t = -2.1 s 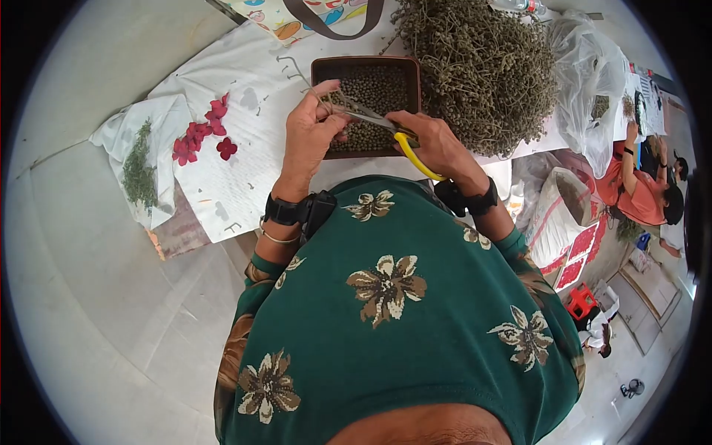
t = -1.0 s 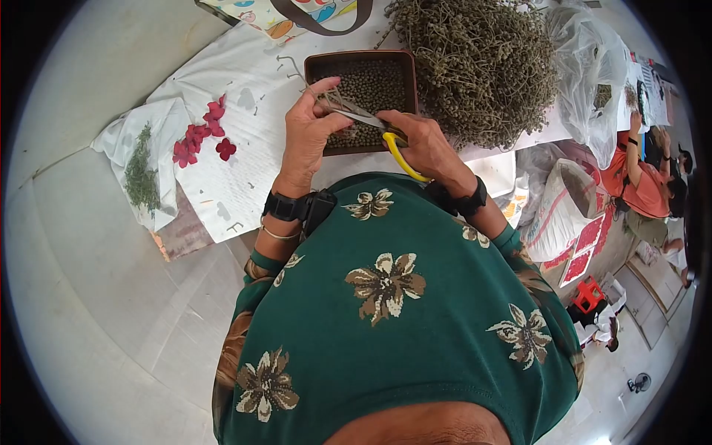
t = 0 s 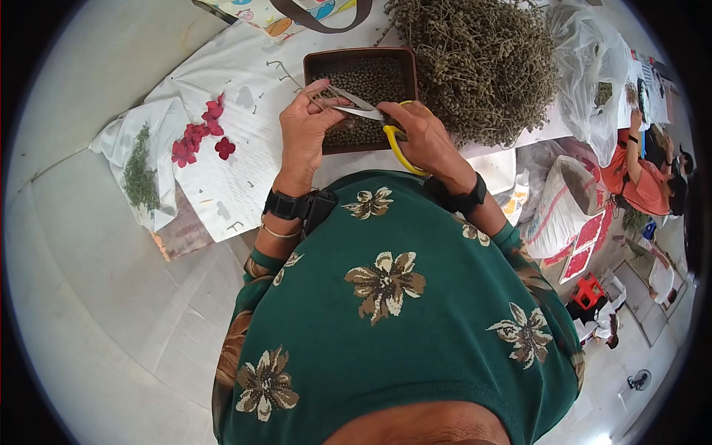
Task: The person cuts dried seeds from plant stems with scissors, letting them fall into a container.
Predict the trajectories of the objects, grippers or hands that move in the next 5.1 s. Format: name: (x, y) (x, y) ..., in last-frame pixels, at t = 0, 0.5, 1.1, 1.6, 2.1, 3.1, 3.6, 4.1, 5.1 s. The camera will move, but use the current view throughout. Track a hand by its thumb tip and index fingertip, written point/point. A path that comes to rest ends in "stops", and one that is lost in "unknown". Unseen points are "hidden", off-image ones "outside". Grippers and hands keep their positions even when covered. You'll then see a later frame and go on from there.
yellow-handled scissors: (387, 122) (385, 120) (388, 122) (390, 122) (390, 122) (399, 126) (405, 138) (401, 138) (399, 130)
left hand: (340, 107)/(328, 83) (338, 107)/(323, 82) (343, 108)/(324, 77) (348, 109)/(345, 87) (349, 112)/(346, 88) (342, 110)/(336, 84) (345, 111)/(328, 75) (355, 121)/(333, 71) (354, 113)/(361, 109)
right hand: (392, 132)/(383, 106) (392, 130)/(378, 105) (392, 132)/(380, 106) (392, 132)/(383, 107) (393, 130)/(383, 106) (402, 133)/(393, 107) (405, 148)/(400, 122) (398, 149)/(391, 123) (399, 137)/(393, 112)

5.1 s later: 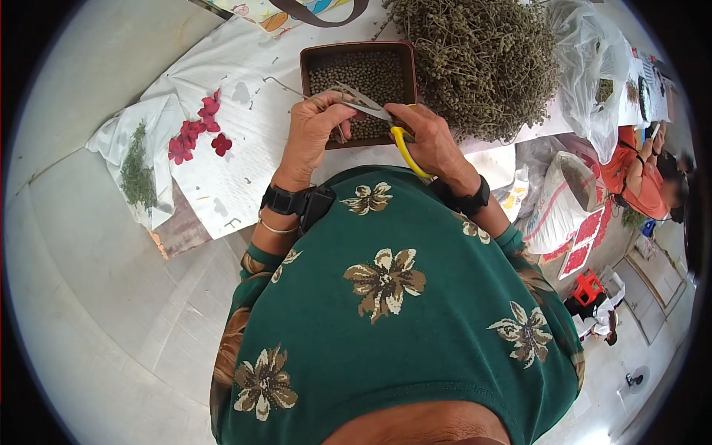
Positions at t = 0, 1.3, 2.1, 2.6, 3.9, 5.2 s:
yellow-handled scissors: (395, 125) (394, 120) (390, 123) (394, 125) (431, 145) (484, 161)
left hand: (348, 107)/(355, 104) (343, 106)/(351, 98) (350, 108)/(343, 73) (350, 108)/(347, 80) (260, 237)/(259, 231) (411, 12)/(409, 4)
right hand: (394, 132)/(388, 106) (394, 128)/(388, 103) (389, 132)/(384, 106) (396, 129)/(389, 106) (428, 156)/(420, 129) (476, 167)/(487, 144)

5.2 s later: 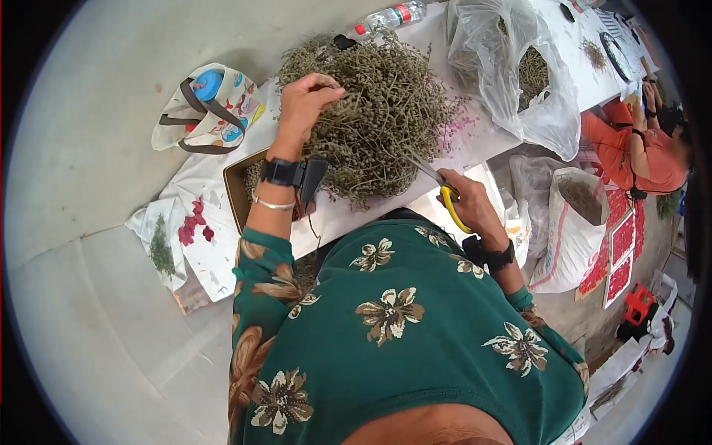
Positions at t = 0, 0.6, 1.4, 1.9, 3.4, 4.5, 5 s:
yellow-handled scissors: (445, 188) (364, 111) (394, 96) (343, 89) (372, 94) (402, 101) (407, 111)
left hand: (339, 90)/(339, 84) (310, 73)/(315, 69) (281, 87)/(286, 83) (337, 113)/(336, 104) (343, 110)/(337, 104) (356, 134)/(313, 104) (358, 128)/(329, 112)
right hand: (440, 196)/(441, 172) (362, 125)/(363, 93) (382, 111)/(390, 96) (335, 104)/(342, 82) (362, 116)/(357, 92) (389, 122)/(378, 105) (393, 133)/(385, 116)

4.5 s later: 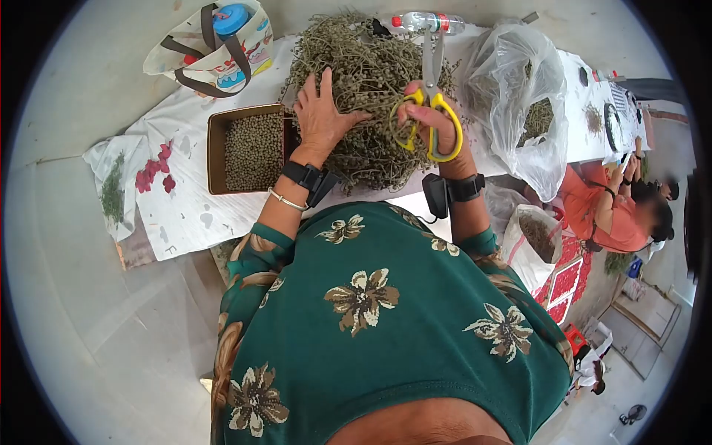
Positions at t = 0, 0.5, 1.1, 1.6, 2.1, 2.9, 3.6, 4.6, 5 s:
yellow-handled scissors: (431, 98) (433, 109) (475, 69) (516, 122) (402, 152) (401, 115) (372, 103) (372, 159) (387, 161)
branched dried sprig with seeds: (398, 113) (391, 114) (426, 99) (462, 129) (372, 128) (356, 113) (337, 141) (344, 150) (336, 156)
left hand: (362, 115)/(330, 72) (365, 111)/(340, 86) (369, 133)/(348, 93) (351, 123)/(342, 89) (326, 118)/(313, 97) (328, 80)/(337, 75) (309, 113)/(319, 112) (323, 129)/(333, 126) (312, 129)/(321, 128)
right hand: (411, 113)/(405, 93) (412, 126)/(408, 107) (462, 74)/(454, 58) (492, 130)/(490, 104) (390, 154)/(392, 128) (385, 128)/(395, 104) (372, 111)/(380, 94) (361, 173)/(356, 159) (383, 180)/(377, 163)

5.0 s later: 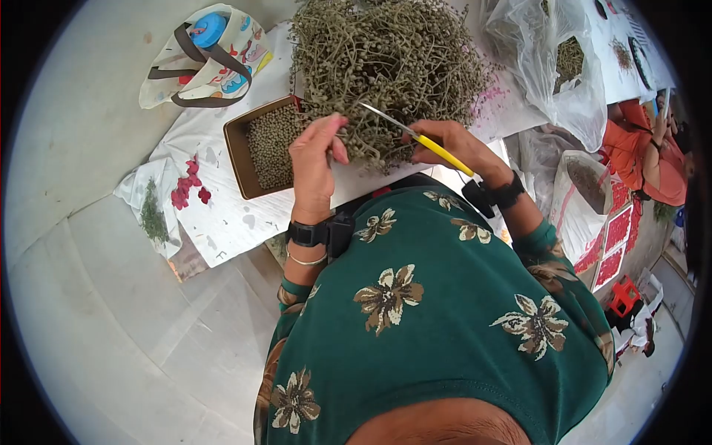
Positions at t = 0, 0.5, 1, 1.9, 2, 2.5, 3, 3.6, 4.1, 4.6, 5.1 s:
yellow-handled scissors: (418, 137) (387, 97) (413, 120) (380, 92) (374, 86) (381, 78) (427, 70) (530, 124) (532, 159) (424, 161) (378, 163)
branched dried sprig with seeds: (360, 142) (374, 159) (345, 161) (339, 181) (340, 180) (386, 161) (314, 177) (305, 200) (324, 185) stops
tiny dried seed twig: hidden hidden hidden hidden hidden hidden (350, 175) (350, 175) (344, 168) (337, 160) (331, 152)
left hand: (327, 120)/(337, 116) (333, 111)/(341, 102) (300, 132)/(310, 125) (308, 157)/(318, 150) (301, 161)/(312, 153) (330, 145)/(339, 143) (236, 158)/(250, 148) (321, 178)/(325, 176) (358, 184)/(358, 172) (347, 183)/(349, 175) (320, 152)/(328, 145)
right hand: (417, 159)/(408, 140) (383, 106)/(388, 94) (410, 135)/(400, 127) (369, 109)/(368, 104) (363, 102)/(366, 94) (382, 83)/(384, 70) (426, 74)/(427, 61) (511, 122)/(522, 100) (512, 160)/(528, 142) (416, 173)/(418, 145) (380, 172)/(369, 147)

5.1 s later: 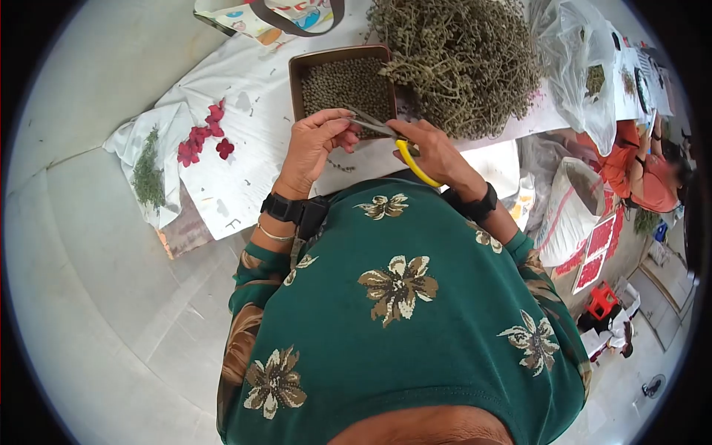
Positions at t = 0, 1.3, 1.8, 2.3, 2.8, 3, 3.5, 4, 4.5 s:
yellow-handled scissors: (399, 140) (400, 114) (396, 117) (395, 116) (395, 117) (393, 115) (391, 115) (390, 118) (426, 152)
tiny dried seed twig: (350, 121) (361, 108) (361, 120) (360, 120) (359, 122) (361, 122) (361, 120) hidden hidden
left hand: (340, 120)/(349, 114) (351, 98)/(363, 95) (359, 108)/(370, 107) (355, 109)/(367, 107) (353, 108)/(366, 106) (358, 111)/(372, 108) (357, 108)/(371, 107) (355, 108)/(368, 109) (283, 235)/(287, 242)
right hand: (400, 150)/(392, 123) (407, 128)/(399, 96) (403, 132)/(395, 99) (400, 129)/(393, 99) (399, 132)/(392, 102) (397, 130)/(390, 100) (397, 128)/(391, 99) (395, 131)/(389, 105) (426, 168)/(416, 138)

